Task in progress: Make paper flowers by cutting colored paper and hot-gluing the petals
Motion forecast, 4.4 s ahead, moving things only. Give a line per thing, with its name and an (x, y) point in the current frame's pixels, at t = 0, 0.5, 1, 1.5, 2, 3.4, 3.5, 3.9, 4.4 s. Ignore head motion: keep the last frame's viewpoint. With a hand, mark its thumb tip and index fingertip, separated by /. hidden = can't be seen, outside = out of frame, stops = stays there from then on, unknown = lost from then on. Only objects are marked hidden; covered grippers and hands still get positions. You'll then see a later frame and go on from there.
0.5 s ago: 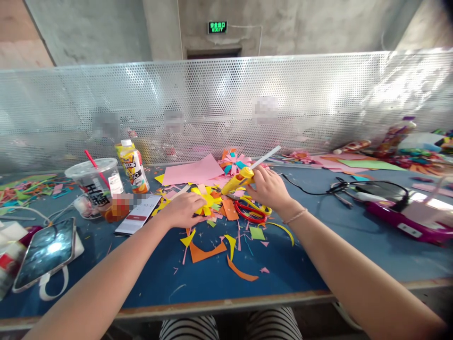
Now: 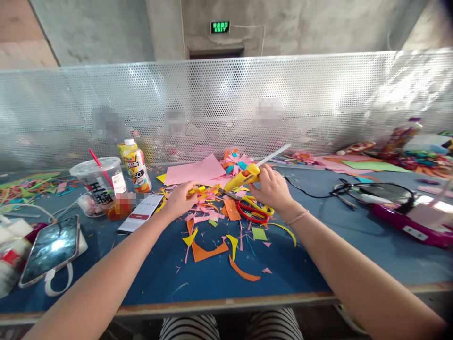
yellow hot glue gun: (247, 175) (255, 166) (253, 168) (252, 168) (251, 169) (245, 174) stops
yellow layered paper flower: (201, 198) (201, 202) (201, 201) (202, 191) (208, 199) (211, 211) (211, 210) (204, 205) (208, 207)
left hand: (195, 194)/(201, 184) (194, 187)/(196, 189) (198, 197)/(194, 185) (194, 194)/(194, 174) (201, 201)/(209, 184) (206, 211)/(209, 202) (205, 210)/(207, 196) (194, 198)/(195, 188) (198, 195)/(196, 187)
right hand: (251, 181)/(253, 174) (249, 177)/(260, 169) (246, 178)/(259, 170) (247, 178)/(259, 171) (248, 178)/(258, 170) (243, 183)/(252, 170) stops

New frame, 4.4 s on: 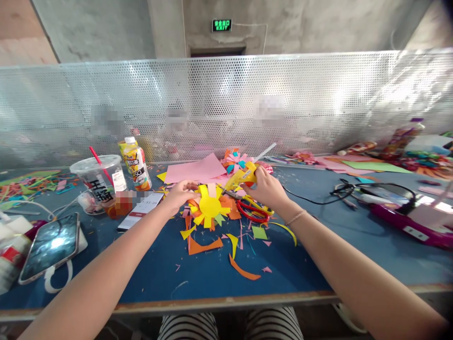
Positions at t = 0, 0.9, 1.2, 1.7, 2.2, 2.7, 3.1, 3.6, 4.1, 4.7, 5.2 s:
yellow hot glue gun: (244, 176) (244, 179) (239, 180) (227, 186) (226, 187) (230, 186) (243, 178) (251, 174) (247, 173) (279, 169) hidden
yellow layered paper flower: (208, 206) (202, 206) (202, 205) (197, 209) (198, 209) (199, 209) (201, 207) stops
left hand: (199, 194)/(197, 186) (204, 208)/(202, 204) (202, 207)/(201, 206) stops
right hand: (243, 184)/(251, 174) (241, 189)/(247, 181) (237, 190)/(243, 180) (225, 194)/(232, 185) (227, 194)/(231, 188) (228, 193)/(233, 184) (233, 187)/(242, 178) (239, 185)/(249, 176) (239, 185)/(251, 174) (271, 177)/(283, 172) unknown

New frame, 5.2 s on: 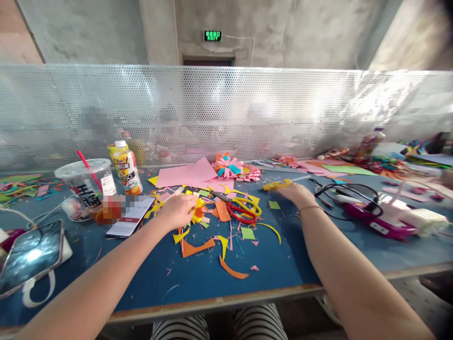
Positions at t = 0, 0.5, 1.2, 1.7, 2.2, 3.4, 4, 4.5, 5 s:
yellow layered paper flower: (195, 209) (194, 208) (188, 207) (191, 209) (201, 201) (215, 180) (212, 182) (214, 181) (221, 175)
angular orange paper scrap: (195, 249) (195, 249) (195, 249) (195, 249) (201, 231) (196, 206) (201, 211) (194, 201) (192, 179)
left hand: (190, 209)/(192, 212) (188, 208)/(189, 208) (176, 195)/(178, 194) (187, 199)/(183, 189) (196, 195)/(196, 185) (206, 198)/(201, 193) (203, 196)/(201, 194) (198, 193)/(195, 194) (189, 192)/(187, 195)

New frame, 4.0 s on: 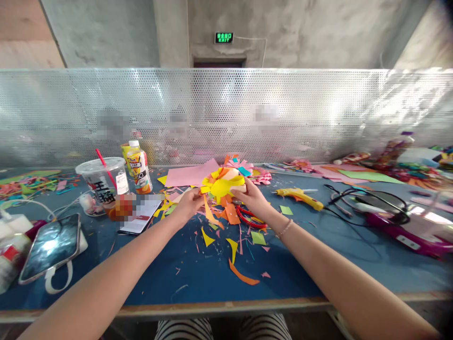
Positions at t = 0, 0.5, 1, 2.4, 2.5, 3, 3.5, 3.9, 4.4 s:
yellow layered paper flower: (222, 184) (224, 183) (231, 177) (231, 175) (226, 178) (225, 179) (232, 175) (239, 175) (229, 177)
angular orange paper scrap: (210, 212) (203, 202) (201, 180) hidden hidden hidden hidden hidden hidden
left hand: (213, 198)/(210, 195) (208, 194)/(204, 195) (198, 193)/(196, 196) (215, 203)/(212, 195) (218, 204)/(216, 196) (216, 201)/(213, 203) (202, 200)/(201, 204) (193, 200)/(196, 203) (211, 207)/(218, 203)
right hand: (232, 190)/(230, 180) (232, 189)/(233, 182) (239, 183)/(240, 178) (238, 182)/(240, 178) (233, 185)/(235, 181) (233, 186)/(234, 181) (240, 183)/(241, 179) (244, 184)/(246, 181) (236, 186)/(237, 181)

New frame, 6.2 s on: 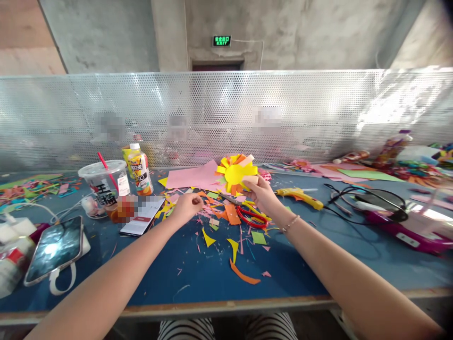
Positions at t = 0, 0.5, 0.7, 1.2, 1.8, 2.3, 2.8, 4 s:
yellow layered paper flower: (236, 174) (234, 176) (232, 177) (232, 178) (231, 178) (231, 178) (230, 180) (227, 199)
left hand: (202, 204)/(203, 207) (197, 201)/(204, 203) (198, 202)/(203, 206) (206, 205)/(208, 204) (204, 201)/(205, 200) (198, 191)/(203, 195) (202, 200)/(200, 195) (215, 205)/(216, 205)
right hand: (243, 181)/(246, 175) (240, 183)/(242, 177) (240, 183)/(241, 178) (239, 184)/(241, 178) (239, 184)/(241, 179) (239, 184)/(241, 179) (239, 186)/(241, 181) (216, 210)/(217, 213)

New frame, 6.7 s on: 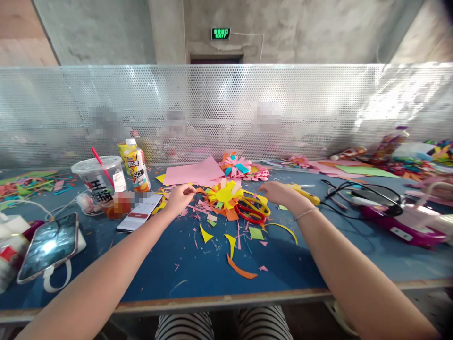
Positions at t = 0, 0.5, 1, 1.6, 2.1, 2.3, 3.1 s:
yellow layered paper flower: (225, 196) (225, 196) (225, 196) (225, 196) (225, 196) (222, 196) (219, 184)
left hand: (193, 194)/(195, 193) (194, 194)/(196, 194) (194, 195)/(196, 195) (195, 195)/(197, 195) (195, 196)/(198, 196) (196, 197)/(199, 198) (209, 199)/(206, 194)
right hand: (269, 192)/(257, 191) (258, 184)/(254, 188) (247, 183)/(250, 184) (249, 187)/(243, 179) (246, 183)/(247, 169) (234, 191)/(239, 179) (229, 191)/(233, 181)

